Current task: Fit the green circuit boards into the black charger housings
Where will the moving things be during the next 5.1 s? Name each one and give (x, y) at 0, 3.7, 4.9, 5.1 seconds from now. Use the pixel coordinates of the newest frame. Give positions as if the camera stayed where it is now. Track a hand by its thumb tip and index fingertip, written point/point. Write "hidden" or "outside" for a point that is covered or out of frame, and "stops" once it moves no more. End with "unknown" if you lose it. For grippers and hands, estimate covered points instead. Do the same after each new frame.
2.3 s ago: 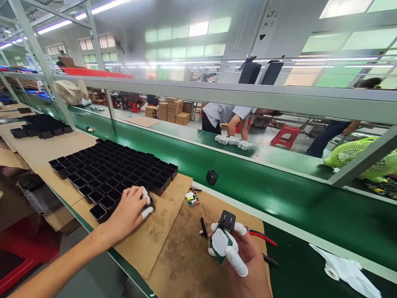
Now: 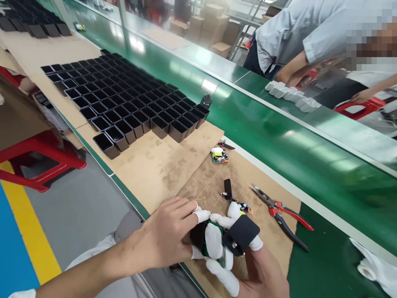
black charger housing: (198, 236) (247, 252) hidden hidden
left hand: (189, 233)/(199, 229) outside (110, 240)/(119, 232) outside

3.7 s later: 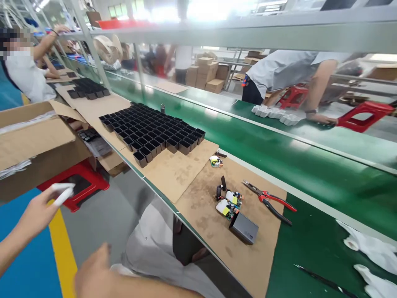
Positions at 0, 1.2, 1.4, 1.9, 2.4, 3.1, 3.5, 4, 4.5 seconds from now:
black charger housing: (244, 228) hidden hidden (243, 232) (226, 232) (226, 240) (226, 237) stops
green circuit board with white pad and black plug cap: (225, 209) (223, 213) (222, 213) (259, 221) (257, 234) (245, 237) (241, 236) (237, 236) (235, 236)
left hand: (83, 183)/(84, 181) (147, 214)/(152, 209) (209, 234)/(210, 238) (231, 238)/(229, 236) (228, 244)/(229, 217) (221, 245)/(233, 224) (224, 240)/(234, 226) (217, 241)/(231, 229) (221, 240)/(234, 226)

